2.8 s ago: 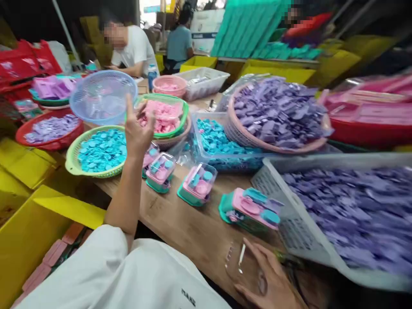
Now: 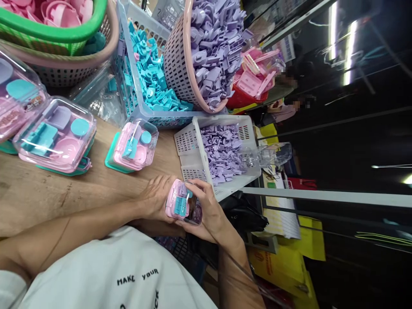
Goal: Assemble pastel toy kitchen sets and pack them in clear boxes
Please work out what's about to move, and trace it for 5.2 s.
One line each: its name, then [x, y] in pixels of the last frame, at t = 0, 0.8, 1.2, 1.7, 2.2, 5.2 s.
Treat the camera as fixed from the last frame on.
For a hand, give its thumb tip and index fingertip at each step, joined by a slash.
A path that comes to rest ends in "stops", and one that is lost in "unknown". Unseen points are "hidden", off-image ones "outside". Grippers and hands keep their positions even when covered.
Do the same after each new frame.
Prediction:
pink and teal toy kitchen set: [182, 203] [183, 202] [183, 202] [183, 205] [182, 203] outside
clear plastic lid: [187, 203] [186, 202] [186, 202] [185, 205] [186, 203] outside
toy kitchen set with clear cover: [133, 146] [133, 146] [133, 146] [133, 146] [133, 146] [221, 252]
left hand: [180, 219]/[181, 185] [180, 219]/[181, 184] [181, 221]/[180, 184] [179, 219]/[180, 185] [179, 221]/[180, 183] [215, 273]/[222, 257]
right hand: [177, 218]/[185, 185] [178, 218]/[177, 184] [177, 218]/[176, 186] [177, 218]/[176, 185] [176, 218]/[174, 181] outside

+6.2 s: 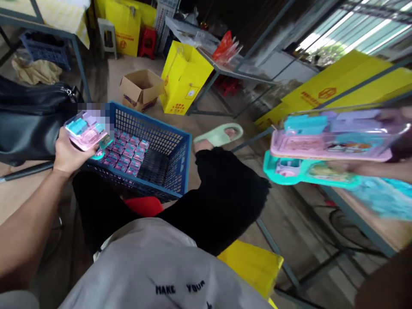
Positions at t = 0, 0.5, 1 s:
toy kitchen set with clear cover: [89, 133] [95, 165] [148, 165]
left hand: [98, 147]/[80, 128] [106, 164]/[95, 150] [150, 161]/[147, 155]

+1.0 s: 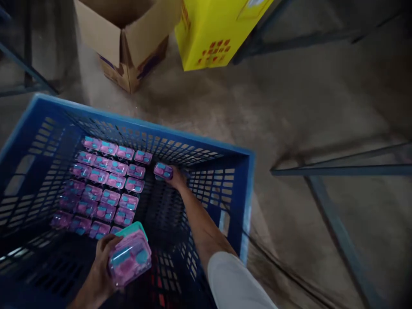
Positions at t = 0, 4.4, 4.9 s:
toy kitchen set with clear cover: [129, 255] hidden [177, 183]

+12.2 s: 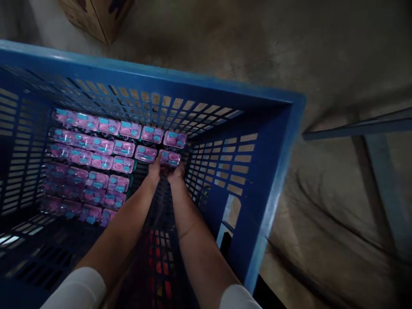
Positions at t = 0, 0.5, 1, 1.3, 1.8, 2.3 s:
toy kitchen set with clear cover: [170, 159] [161, 183] hidden hidden hidden hidden
right hand: [177, 156]/[170, 158] [144, 220]/[141, 224] unknown

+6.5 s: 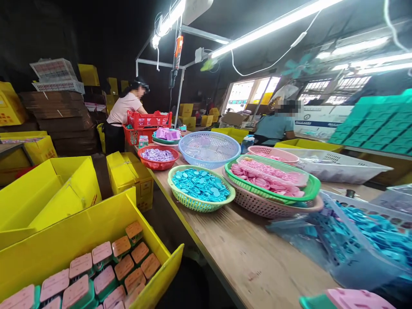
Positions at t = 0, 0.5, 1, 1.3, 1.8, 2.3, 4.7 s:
pink-topped teal toy kitchen base: hidden hidden [333, 300] [331, 287] [279, 248] [284, 250] [284, 250]
pink-topped teal toy kitchen base: hidden outside [138, 223] [249, 234] [248, 210] [249, 220] [249, 220]
pink-topped teal toy kitchen base: hidden [58, 288] hidden hidden hidden [63, 283] outside

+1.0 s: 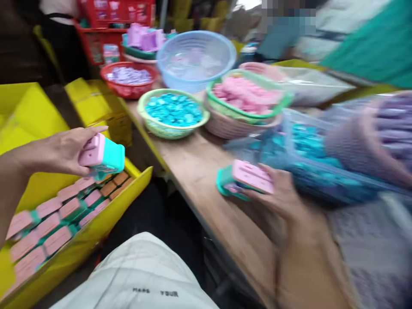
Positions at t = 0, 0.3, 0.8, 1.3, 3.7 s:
pink-topped teal toy kitchen base: [247, 180] [249, 174] [226, 157] stops
pink-topped teal toy kitchen base: [102, 154] [206, 149] [212, 129] [210, 138] [210, 138]
pink-topped teal toy kitchen base: hidden hidden hidden [54, 207] [270, 183]
left hand: [93, 174]/[108, 133] [199, 155]/[234, 134] [214, 149]/[235, 137] [68, 203]/[64, 202] unknown
right hand: [240, 187]/[259, 167] [248, 179]/[270, 162] [227, 158]/[259, 142] [143, 183]/[135, 177] [255, 190]/[305, 182]

